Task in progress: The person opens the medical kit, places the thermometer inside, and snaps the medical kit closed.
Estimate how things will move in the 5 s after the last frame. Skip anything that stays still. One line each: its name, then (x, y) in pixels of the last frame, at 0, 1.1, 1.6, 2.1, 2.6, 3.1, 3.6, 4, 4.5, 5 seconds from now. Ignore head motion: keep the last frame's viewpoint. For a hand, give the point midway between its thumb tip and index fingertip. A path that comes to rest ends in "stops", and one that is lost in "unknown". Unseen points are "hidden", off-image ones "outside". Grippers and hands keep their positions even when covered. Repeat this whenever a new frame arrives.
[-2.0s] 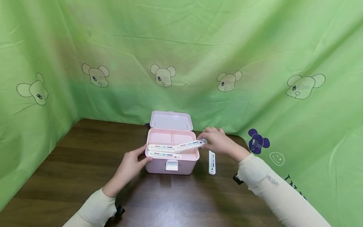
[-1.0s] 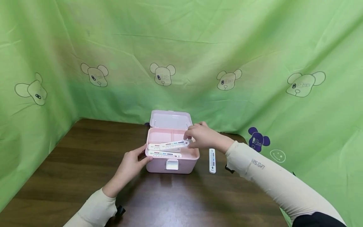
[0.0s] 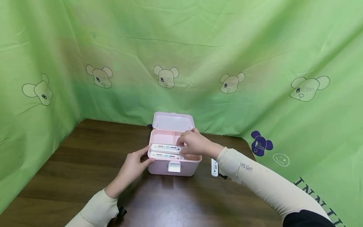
thermometer in white case: (214, 166) (214, 166) (214, 166) (214, 166) (214, 166) (214, 166) (217, 162) (217, 162) (217, 163) (218, 159)
right hand: (189, 151) (189, 149) (197, 139) (219, 144) (228, 151) (227, 161) (226, 167) (224, 171) (224, 172) (229, 168)

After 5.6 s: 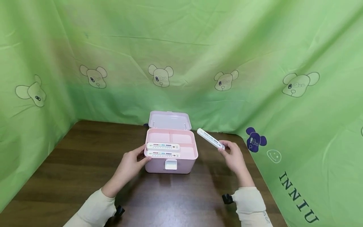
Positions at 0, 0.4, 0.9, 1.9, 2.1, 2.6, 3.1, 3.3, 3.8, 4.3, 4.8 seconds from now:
thermometer in white case: (211, 139) (208, 135) (193, 144) (179, 152) (176, 153) (169, 153) (165, 154) stops
left hand: (159, 151) (159, 151) (159, 151) (159, 151) (159, 151) (158, 151) (159, 151) (159, 150) (159, 150) (156, 146) (154, 133)
right hand: (229, 145) (227, 139) (214, 144) (201, 152) (198, 153) (193, 153) (188, 153) (187, 154) (187, 153) (195, 141) (203, 132)

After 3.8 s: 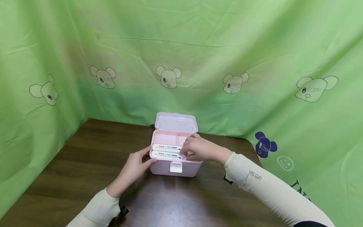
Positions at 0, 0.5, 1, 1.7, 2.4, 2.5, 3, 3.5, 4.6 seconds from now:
left hand: (165, 152) (162, 148) (160, 135) (166, 127) stops
right hand: (193, 157) (202, 144) (210, 135) (208, 131) (207, 131) (208, 131) (207, 130) (208, 130) (212, 130)

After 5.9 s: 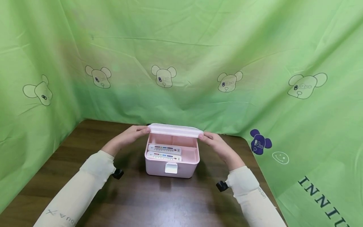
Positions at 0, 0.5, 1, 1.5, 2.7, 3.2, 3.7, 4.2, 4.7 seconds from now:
pink plastic medical kit: (173, 151) (173, 151) (173, 151) (172, 144) (173, 141) stops
left hand: (161, 129) (160, 134) (159, 142) (160, 139) (164, 140) (164, 138) (164, 139) (163, 142) (162, 142)
right hand: (207, 136) (207, 140) (207, 149) (204, 145) (205, 143) (203, 147) (185, 153) (180, 154) (180, 153)

